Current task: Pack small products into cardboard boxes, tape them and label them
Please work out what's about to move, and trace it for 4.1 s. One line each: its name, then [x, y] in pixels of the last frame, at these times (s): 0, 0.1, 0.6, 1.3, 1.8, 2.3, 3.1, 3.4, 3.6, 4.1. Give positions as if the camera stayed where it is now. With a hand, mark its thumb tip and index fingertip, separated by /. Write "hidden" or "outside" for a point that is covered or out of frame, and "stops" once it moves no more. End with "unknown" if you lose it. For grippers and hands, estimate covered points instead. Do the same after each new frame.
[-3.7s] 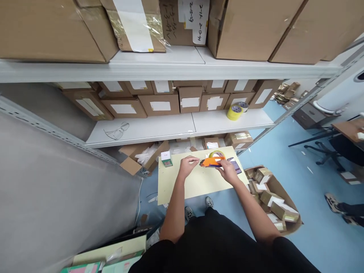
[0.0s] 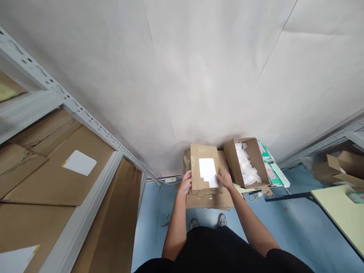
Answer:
brown cardboard box with white label: [205, 168] [205, 165] [230, 164] [361, 208] outside outside outside outside outside outside
left hand: [196, 176]/[194, 171] [193, 175]/[192, 169] [214, 176]/[212, 161] [343, 208]/[329, 187] outside outside outside outside outside outside
right hand: [216, 174]/[218, 167] [219, 172]/[220, 165] [256, 182]/[255, 171] outside outside outside outside outside outside outside

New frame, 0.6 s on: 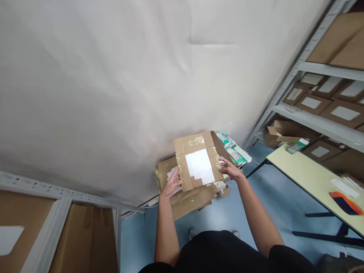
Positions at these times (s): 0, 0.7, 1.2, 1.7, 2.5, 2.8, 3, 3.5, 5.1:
brown cardboard box with white label: [198, 162] [290, 158] [319, 154] [314, 153] [312, 160] [320, 160] [322, 165] [322, 164] [317, 159]
left hand: [183, 180]/[180, 166] [278, 163]/[269, 151] [299, 149]/[298, 143] [299, 145]/[299, 141] [318, 156]/[311, 149] [328, 152]/[320, 147] [323, 144]/[313, 140] [324, 144]/[317, 142] [312, 150]/[311, 149]
right hand: [219, 169]/[218, 160] [327, 180]/[321, 169] [347, 174]/[348, 169] [339, 169]/[340, 166] [312, 172]/[314, 166] [337, 175]/[332, 172] [343, 179]/[337, 179] [339, 176]/[336, 176] [347, 166]/[335, 166]

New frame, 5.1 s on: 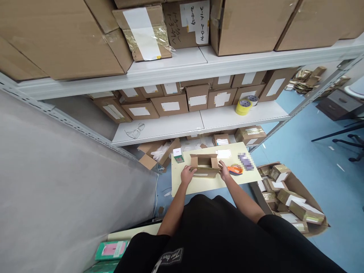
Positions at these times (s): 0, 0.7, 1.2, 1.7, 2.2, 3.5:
left hand: [195, 169]/[194, 167] [195, 168]/[195, 162] [198, 166]/[196, 159] [196, 171]/[195, 162] [197, 167]/[195, 159] unknown
right hand: [220, 161]/[216, 162] [214, 170]/[215, 162] [210, 167]/[213, 159] [209, 173]/[214, 164] [209, 168]/[212, 159] [225, 168]/[226, 161]

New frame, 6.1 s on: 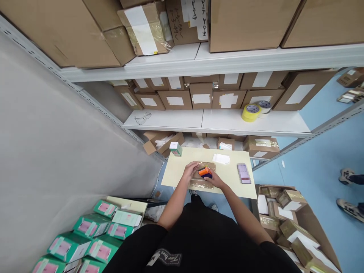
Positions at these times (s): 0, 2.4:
orange and blue tape dispenser: [205, 174] [196, 169]
left hand: [199, 163]/[198, 163] [188, 175]/[184, 171]
right hand: [204, 177]/[204, 169] [196, 167]/[201, 170]

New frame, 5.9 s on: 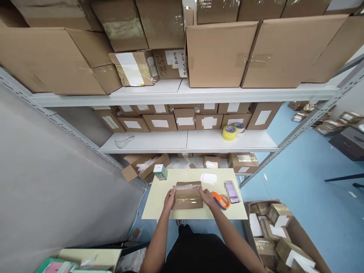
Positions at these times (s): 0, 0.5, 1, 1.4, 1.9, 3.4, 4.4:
brown cardboard box with white label: [188, 196] [190, 196] [190, 191] [188, 190] [191, 194] [171, 233] outside
right hand: [199, 188]/[200, 194] [203, 202]/[200, 193] [204, 203]/[204, 188] [196, 192]/[192, 185] [200, 206]/[201, 187] unknown

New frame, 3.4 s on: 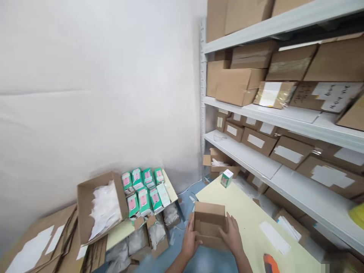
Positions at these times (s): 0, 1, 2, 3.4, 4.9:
brown cardboard box with white label: [209, 224] [94, 271] [94, 263] [218, 227] [232, 201]
white packing sheet: hidden hidden [100, 220] [216, 228] [232, 200]
left hand: [201, 244]/[203, 241] outside outside [205, 238]/[207, 235] [223, 170]/[224, 166]

